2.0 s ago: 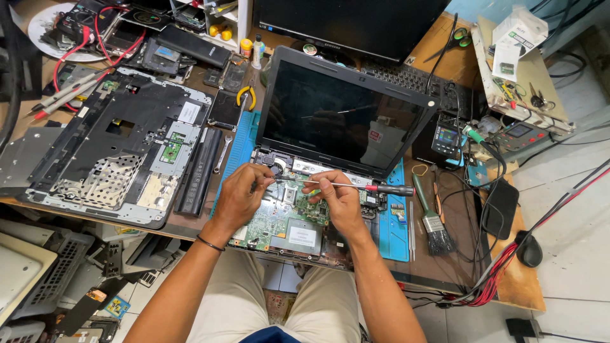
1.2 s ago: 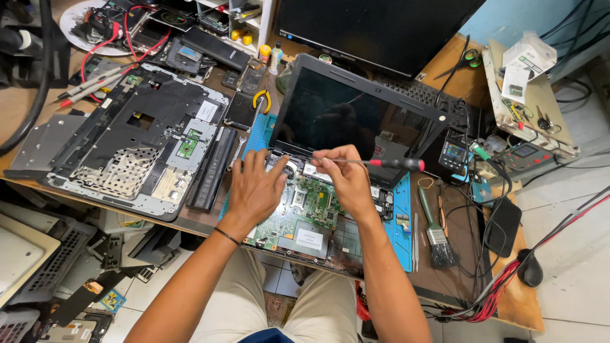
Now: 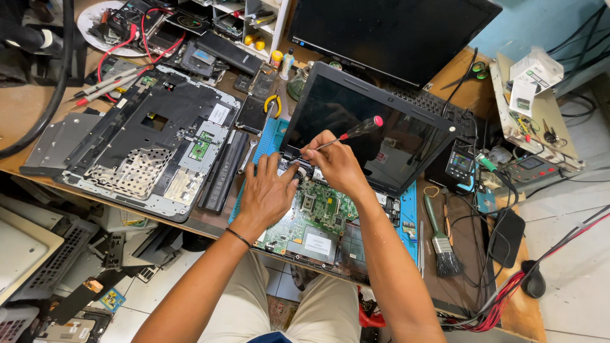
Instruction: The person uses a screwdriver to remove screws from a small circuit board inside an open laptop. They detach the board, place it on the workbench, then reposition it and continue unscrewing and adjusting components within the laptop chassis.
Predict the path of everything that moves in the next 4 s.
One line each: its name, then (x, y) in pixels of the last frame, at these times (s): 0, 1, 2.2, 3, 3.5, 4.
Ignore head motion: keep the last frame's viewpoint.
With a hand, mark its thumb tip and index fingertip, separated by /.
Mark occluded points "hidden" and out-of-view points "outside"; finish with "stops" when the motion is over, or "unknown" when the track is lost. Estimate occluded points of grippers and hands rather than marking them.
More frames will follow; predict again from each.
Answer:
red and black screwdriver: (342, 138) (318, 120) (315, 113) (322, 117) (315, 120) (332, 120)
left hand: (295, 181)/(296, 168) (283, 159)/(282, 146) (302, 147)/(299, 146) (303, 149)/(304, 143) (304, 149)/(302, 145) (285, 164)/(289, 145)
right hand: (308, 150)/(310, 151) (296, 144)/(299, 144) (300, 134)/(300, 123) (300, 137)/(308, 131) (303, 135)/(302, 130) (314, 132)/(311, 130)

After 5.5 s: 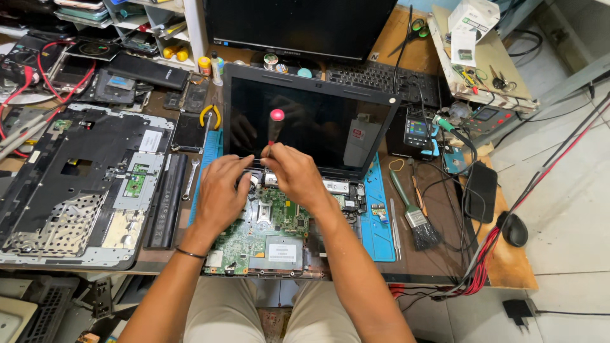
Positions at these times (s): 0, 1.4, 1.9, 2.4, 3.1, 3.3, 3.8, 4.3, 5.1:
red and black screwdriver: (271, 142) (276, 145) (290, 142) (463, 133) (448, 124) (486, 132) (500, 134) (441, 116) (398, 218)
left hand: (249, 176)/(253, 159) (194, 167)/(197, 156) (240, 223)/(230, 201) (234, 222)/(227, 201) (215, 230)/(227, 205) (210, 234)/(227, 215) (211, 235)/(224, 222) (212, 232)/(225, 222) (228, 231)/(228, 218)
right hand: (263, 160)/(264, 160) (266, 160)/(263, 156) (264, 160)/(266, 158) (379, 144)/(369, 145) (402, 116)/(399, 122) (425, 121)/(420, 129) (430, 125)/(427, 136) (399, 112)/(396, 123) (372, 228)/(358, 206)

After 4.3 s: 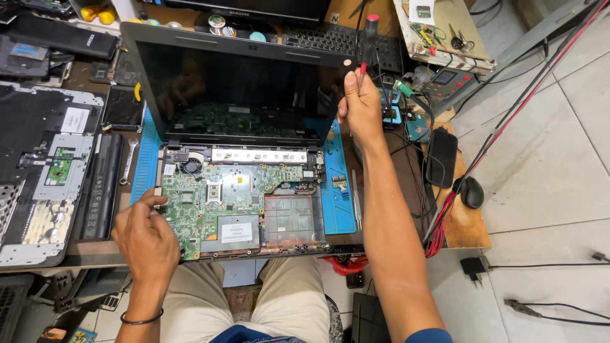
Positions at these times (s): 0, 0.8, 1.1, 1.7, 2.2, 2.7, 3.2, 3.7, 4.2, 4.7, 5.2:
red and black screwdriver: (363, 69) (318, 191) (309, 197) (360, 166) stops
small green circuit board: (340, 184) (340, 184) (340, 184) (340, 184) (340, 184) (343, 181) (321, 171) (325, 165) (319, 173) stops
left hand: (151, 217)/(166, 206) (170, 215)/(170, 202) (170, 215)/(170, 200) (171, 216)/(169, 200) (172, 216)/(170, 200) (173, 215)/(170, 201) (175, 215)/(171, 201) stops
right hand: (349, 75)/(347, 87) (328, 201)/(314, 180) (320, 201)/(310, 181) (366, 177)/(365, 165) (347, 182)/(344, 168) (343, 183)/(345, 172) (325, 177)/(321, 161) (326, 176)/(329, 157) (319, 186)/(321, 158) (314, 184)/(313, 170) (316, 193)/(326, 169)

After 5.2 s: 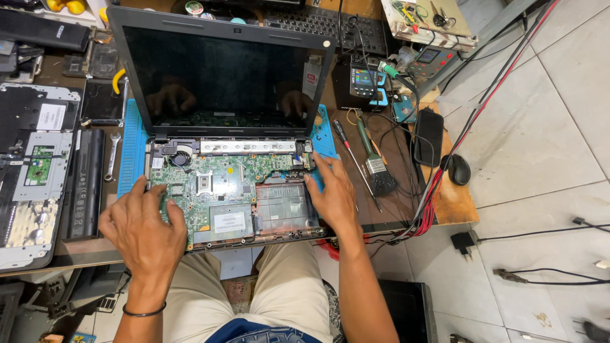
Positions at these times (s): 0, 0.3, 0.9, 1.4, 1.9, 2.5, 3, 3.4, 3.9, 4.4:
red and black screwdriver: (352, 154) (352, 154) (352, 154) (352, 154) (352, 154) (352, 154) (352, 154) (353, 147) (408, 122) (372, 114)
small green circuit board: (307, 160) (307, 160) (307, 160) (306, 159) (306, 155) (306, 159) (307, 159) (307, 159) (298, 143) (289, 132)
left hand: (169, 204)/(163, 190) (170, 204)/(164, 186) (298, 166)/(299, 157) (297, 162)/(299, 163) (298, 156)/(299, 155) (296, 162)/(296, 158) (296, 167)/(299, 157) (294, 164)/(297, 156) (296, 141)/(294, 139) (274, 127)/(274, 128)
right hand: (308, 177)/(316, 152) (298, 202)/(304, 187) (301, 203)/(303, 188) (301, 202)/(304, 188) (301, 201)/(304, 187) (317, 182)/(317, 169) (354, 173)/(357, 168) (359, 164)/(361, 165) (372, 141)/(369, 136) (342, 128)/(338, 129)

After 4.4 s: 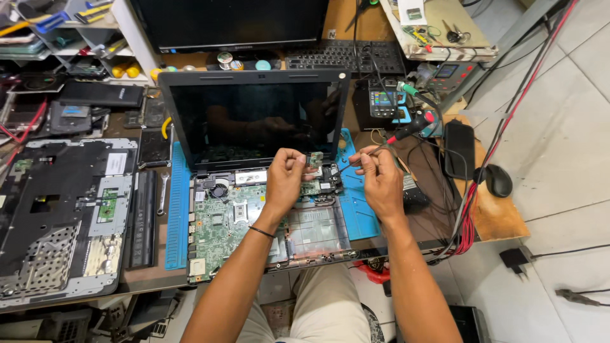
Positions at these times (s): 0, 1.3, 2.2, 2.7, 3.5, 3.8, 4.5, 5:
red and black screwdriver: (389, 142) (368, 139) (353, 141) (374, 144) (367, 143) (371, 142) (396, 145) (399, 145)
small green circuit board: (315, 160) (315, 160) (311, 161) (315, 162) (316, 174) (323, 171) stops
left hand: (301, 157)/(301, 158) (300, 155)/(301, 155) (296, 158)/(298, 157) (299, 158)/(301, 157) (312, 165)/(312, 164) (314, 169)/(313, 166) (325, 179)/(324, 171) (329, 176)/(328, 171)
right hand: (364, 153)/(362, 154) (350, 156)/(349, 148) (337, 153)/(342, 157) (352, 148)/(355, 147) (353, 150)/(355, 138) (355, 150)/(359, 142) (378, 153)/(381, 141) (377, 154)/(384, 144)

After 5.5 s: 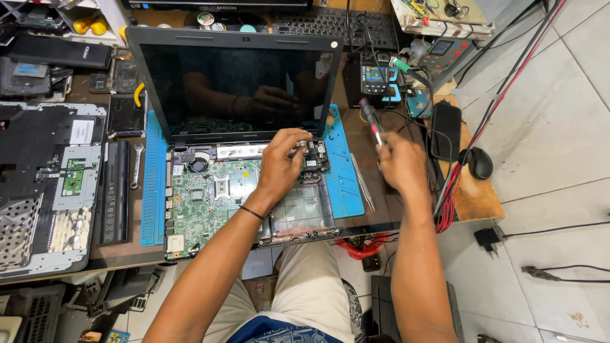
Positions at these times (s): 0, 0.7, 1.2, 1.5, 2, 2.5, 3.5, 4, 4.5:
red and black screwdriver: (377, 135) (360, 141) stops
small green circuit board: (305, 146) (319, 152) (325, 152) (323, 153) (321, 155) (320, 158) stops
left hand: (304, 149)/(311, 137) (313, 155)/(315, 142) (313, 167)/(311, 155) (312, 171)/(310, 166) (311, 169)/(308, 166) stops
right hand: (380, 149)/(377, 140) (319, 169)/(316, 141) (335, 160)/(329, 149) (333, 164)/(332, 154) (326, 165)/(326, 155) (325, 167)/(325, 159) (324, 166)/(324, 165) stops

